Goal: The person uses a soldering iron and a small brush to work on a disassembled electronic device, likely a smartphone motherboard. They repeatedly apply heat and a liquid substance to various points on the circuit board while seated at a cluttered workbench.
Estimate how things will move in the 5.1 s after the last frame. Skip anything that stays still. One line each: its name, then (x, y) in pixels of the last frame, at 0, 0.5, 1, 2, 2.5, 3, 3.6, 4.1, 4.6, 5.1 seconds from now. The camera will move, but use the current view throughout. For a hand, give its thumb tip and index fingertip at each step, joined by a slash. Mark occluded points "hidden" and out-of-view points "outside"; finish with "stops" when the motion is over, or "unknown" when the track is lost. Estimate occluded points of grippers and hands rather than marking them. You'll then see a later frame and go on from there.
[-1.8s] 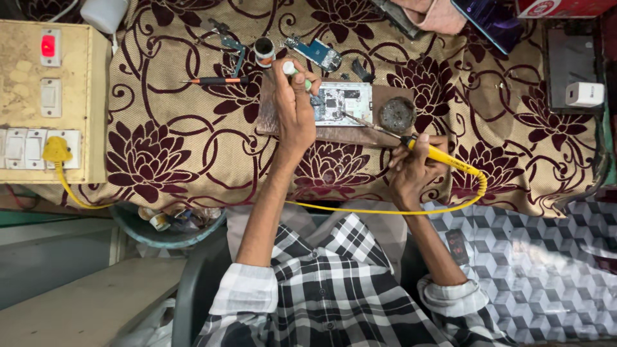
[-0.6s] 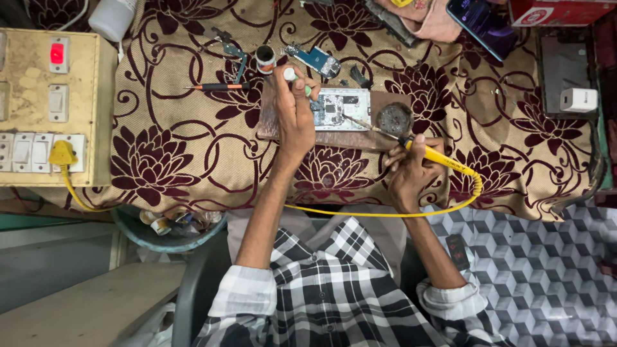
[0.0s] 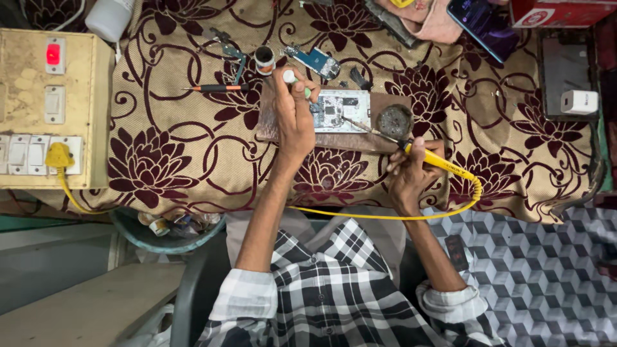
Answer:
yellow soldering iron: (419, 152) (420, 149) (414, 151) (412, 130) (402, 119) (410, 140) (415, 161) (409, 162) (390, 168) (389, 165)
right hand: (422, 140)/(418, 145) (424, 139)/(418, 145) (416, 139)/(410, 143) (408, 115)/(405, 138) (392, 108)/(394, 125) (407, 124)/(402, 140) (423, 148)/(413, 157) (414, 149)/(410, 158) (391, 156)/(389, 167) (390, 152)/(387, 161)

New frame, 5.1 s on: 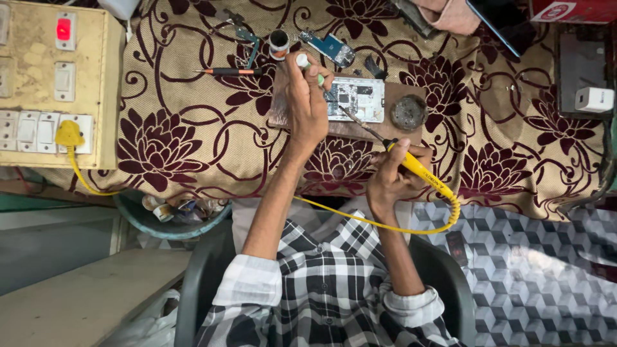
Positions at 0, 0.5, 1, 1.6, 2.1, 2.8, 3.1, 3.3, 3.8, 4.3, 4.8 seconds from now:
yellow soldering iron: (401, 154) (417, 153) (408, 152) (393, 159) (442, 150) (441, 146) stops
green precision screwdriver with white cap: (316, 75) (318, 73) (316, 74) (316, 74) (318, 73) (330, 77) (320, 76) (325, 79) stops
left hand: (309, 66)/(317, 62) (308, 67)/(317, 60) (310, 64)/(318, 64) (306, 65)/(317, 60) (311, 63)/(319, 61) (323, 67)/(335, 66) (309, 67)/(322, 69) (319, 70)/(328, 73) (324, 71)/(328, 71) stops
right hand: (404, 141)/(399, 150) (422, 140)/(415, 150) (412, 139)/(407, 151) (394, 145)/(391, 158) (457, 146)/(441, 149) (447, 138)/(439, 141) (450, 137)/(440, 141) (444, 135)/(439, 142) (440, 135)/(434, 143) (440, 138)/(435, 142) (444, 135)/(440, 143)

